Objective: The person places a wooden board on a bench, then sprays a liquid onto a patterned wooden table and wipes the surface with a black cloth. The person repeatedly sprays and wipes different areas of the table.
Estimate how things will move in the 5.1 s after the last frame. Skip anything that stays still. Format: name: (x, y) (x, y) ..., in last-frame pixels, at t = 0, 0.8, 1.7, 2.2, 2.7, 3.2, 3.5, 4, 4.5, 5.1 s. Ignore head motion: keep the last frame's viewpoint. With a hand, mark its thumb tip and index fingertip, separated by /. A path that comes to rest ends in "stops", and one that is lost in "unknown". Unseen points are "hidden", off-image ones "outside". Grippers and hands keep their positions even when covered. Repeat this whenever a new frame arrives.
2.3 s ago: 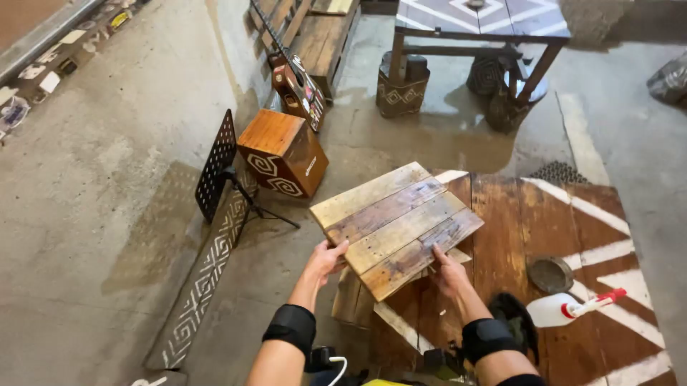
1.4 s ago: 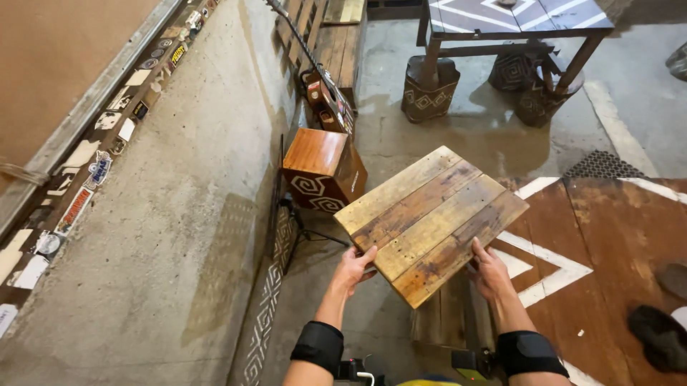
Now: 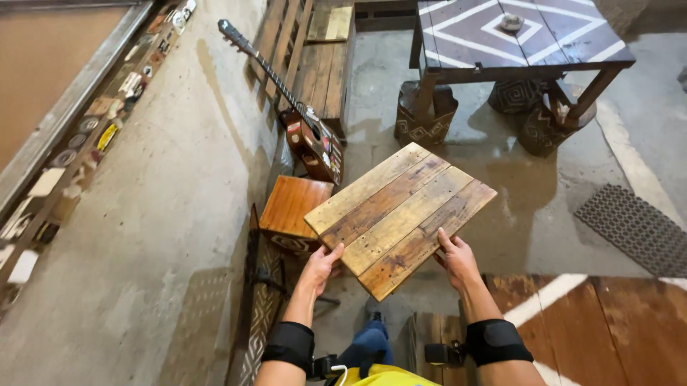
wooden plank board with dark streaks: (400, 219) (405, 115) (401, 55) (385, 22) (368, 10) (354, 21) (347, 34) (343, 64) (343, 82) (343, 93)
left hand: (341, 246)/(342, 242) (356, 143)/(356, 149) (368, 79)/(364, 85) (357, 47)/(356, 52) (351, 37)/(349, 42) (345, 46)/(343, 51) (341, 59)/(340, 64) (338, 87)/(337, 91) (338, 101)/(337, 106) (339, 110)/(337, 114)
right hand: (442, 230)/(437, 234) (440, 123)/(437, 127) (432, 57)/(427, 61) (413, 22)/(409, 28) (394, 7)/(390, 12) (376, 18)/(374, 24) (367, 28)/(365, 33) (360, 60)/(358, 63) (359, 78)/(357, 81) (359, 90)/(357, 94)

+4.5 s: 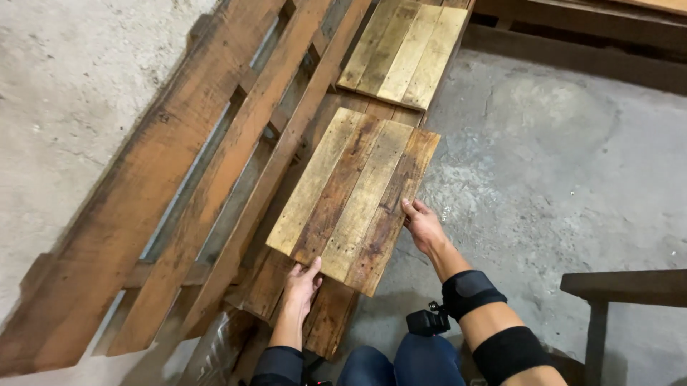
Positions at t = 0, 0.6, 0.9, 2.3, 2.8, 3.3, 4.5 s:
wooden plank board with dark streaks: (353, 198) (358, 202) (358, 204) (345, 215) (330, 215) stops
left hand: (319, 259)/(315, 261) (328, 252)/(325, 254) (328, 253)/(318, 256) (318, 265)/(309, 271) (339, 283)/(312, 267) (377, 376)/(357, 317) outside
right hand: (405, 200)/(398, 197) (403, 203)/(398, 202) (401, 206)/(398, 208) (384, 222)/(397, 231) (407, 250)/(425, 238) outside/(550, 372) unknown

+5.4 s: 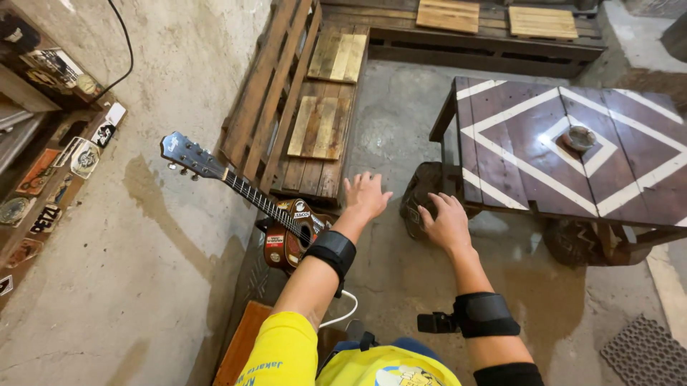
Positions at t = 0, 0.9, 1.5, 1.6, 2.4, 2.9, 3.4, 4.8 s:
left hand: (390, 194)/(378, 176) (355, 244)/(336, 224) (295, 332)/(280, 303) (295, 346)/(280, 314) outside outside outside outside
right hand: (421, 208)/(432, 193) (399, 277)/(412, 256) (341, 381)/(360, 355) outside/(361, 369) outside outside outside outside

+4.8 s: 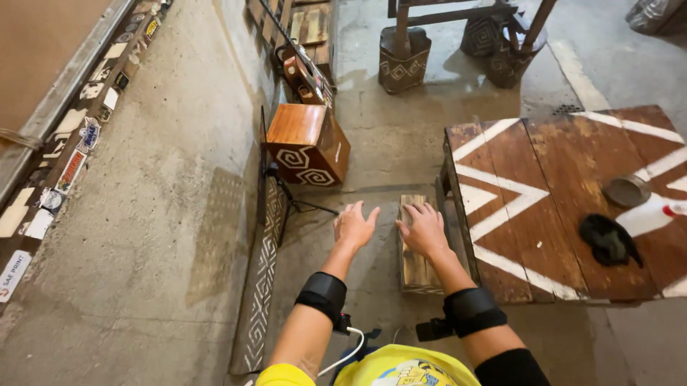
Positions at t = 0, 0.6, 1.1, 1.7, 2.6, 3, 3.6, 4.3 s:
black cloth: (609, 239) (609, 239) (609, 239) (609, 239) (609, 239) (609, 239) (591, 251) (626, 255)
left hand: (378, 210)/(360, 200) (395, 263)/(377, 244) (436, 281)/(418, 256) (537, 304)/(521, 305) (565, 285)/(551, 261) (584, 251)/(564, 225) (632, 238)/(604, 204) (663, 220)/(651, 208)
right hand: (398, 224)/(407, 205) (409, 276)/(422, 256) (448, 290)/(462, 272) (555, 312)/(564, 294) (580, 296)/(595, 279) (600, 254)/(623, 244) (598, 252)/(596, 241) (647, 252)/(642, 241)

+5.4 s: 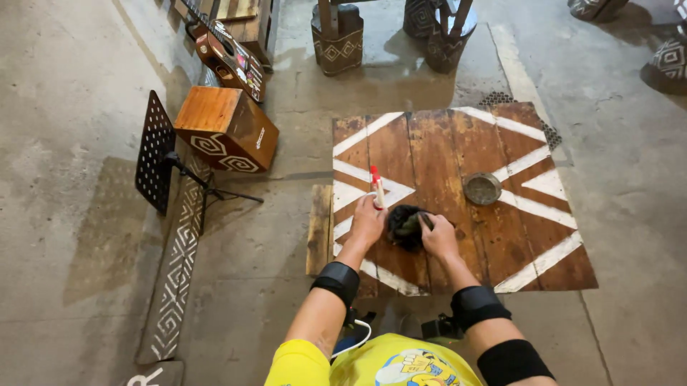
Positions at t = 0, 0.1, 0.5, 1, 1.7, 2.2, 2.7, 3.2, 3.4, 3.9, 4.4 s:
white spray bottle with red nozzle: (377, 197) (375, 199) (369, 204) (369, 204) (369, 204) (369, 204) (369, 204) (369, 204) (368, 202) (357, 194) (352, 190)
black cloth: (407, 226) (403, 221) (418, 261) (468, 213) (469, 203) (454, 216) (436, 220) (422, 224) (420, 218) (406, 172) (397, 185)
left hand: (386, 209)/(375, 196) (381, 218)/(362, 205) (416, 238)/(417, 218) (444, 221)/(433, 220) (472, 190)/(471, 181) (444, 191)/(445, 176) (416, 237)/(415, 230) (374, 233)/(343, 196) (383, 223)/(356, 187) (364, 191)/(354, 177) (356, 169)/(356, 161)
right hand: (421, 218)/(423, 214) (414, 213)/(415, 206) (418, 232)/(411, 224) (497, 187)/(499, 185) (463, 214)/(466, 179) (466, 206)/(455, 213) (446, 215)/(439, 211) (428, 219)/(424, 223) (422, 216)/(421, 216) (399, 186)/(407, 166) (376, 202)/(384, 177)

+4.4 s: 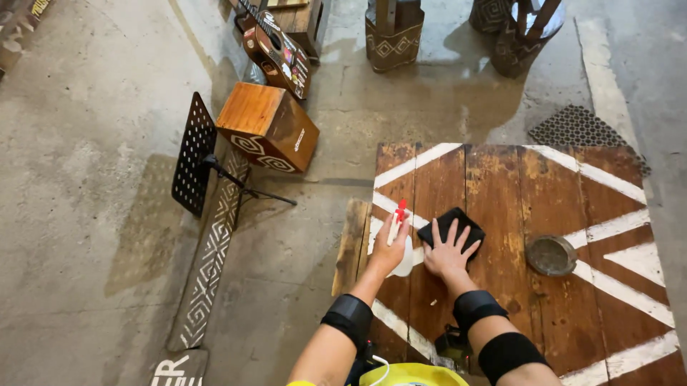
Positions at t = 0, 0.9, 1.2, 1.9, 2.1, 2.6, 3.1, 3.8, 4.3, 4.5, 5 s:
white spray bottle with red nozzle: (399, 242) (397, 229) (406, 218) (421, 220) (420, 222) (415, 227) (402, 222) (385, 179) (371, 179) stops
black cloth: (451, 233) (454, 233) (469, 216) (488, 211) (487, 212) (487, 213) (487, 211) (467, 162) (442, 159) (424, 155) (393, 147)
left hand: (408, 223)/(408, 213) (409, 220)/(402, 214) (422, 210)/(409, 202) (453, 207)/(434, 203) (452, 207)/(430, 205) (445, 219)/(424, 212) (429, 209)/(410, 217) (400, 159)/(395, 159) (375, 158)/(375, 158) (369, 157)/(370, 157) (375, 159)/(373, 154)
right hand: (424, 247)/(436, 219) (436, 251)/(441, 222) (459, 233)/(470, 207) (472, 230)/(478, 201) (471, 228)/(477, 201) (471, 229)/(477, 201) (469, 227)/(478, 200) (456, 179)/(470, 156) (418, 171)/(434, 145) (404, 169)/(415, 142) (378, 170)/(372, 149)

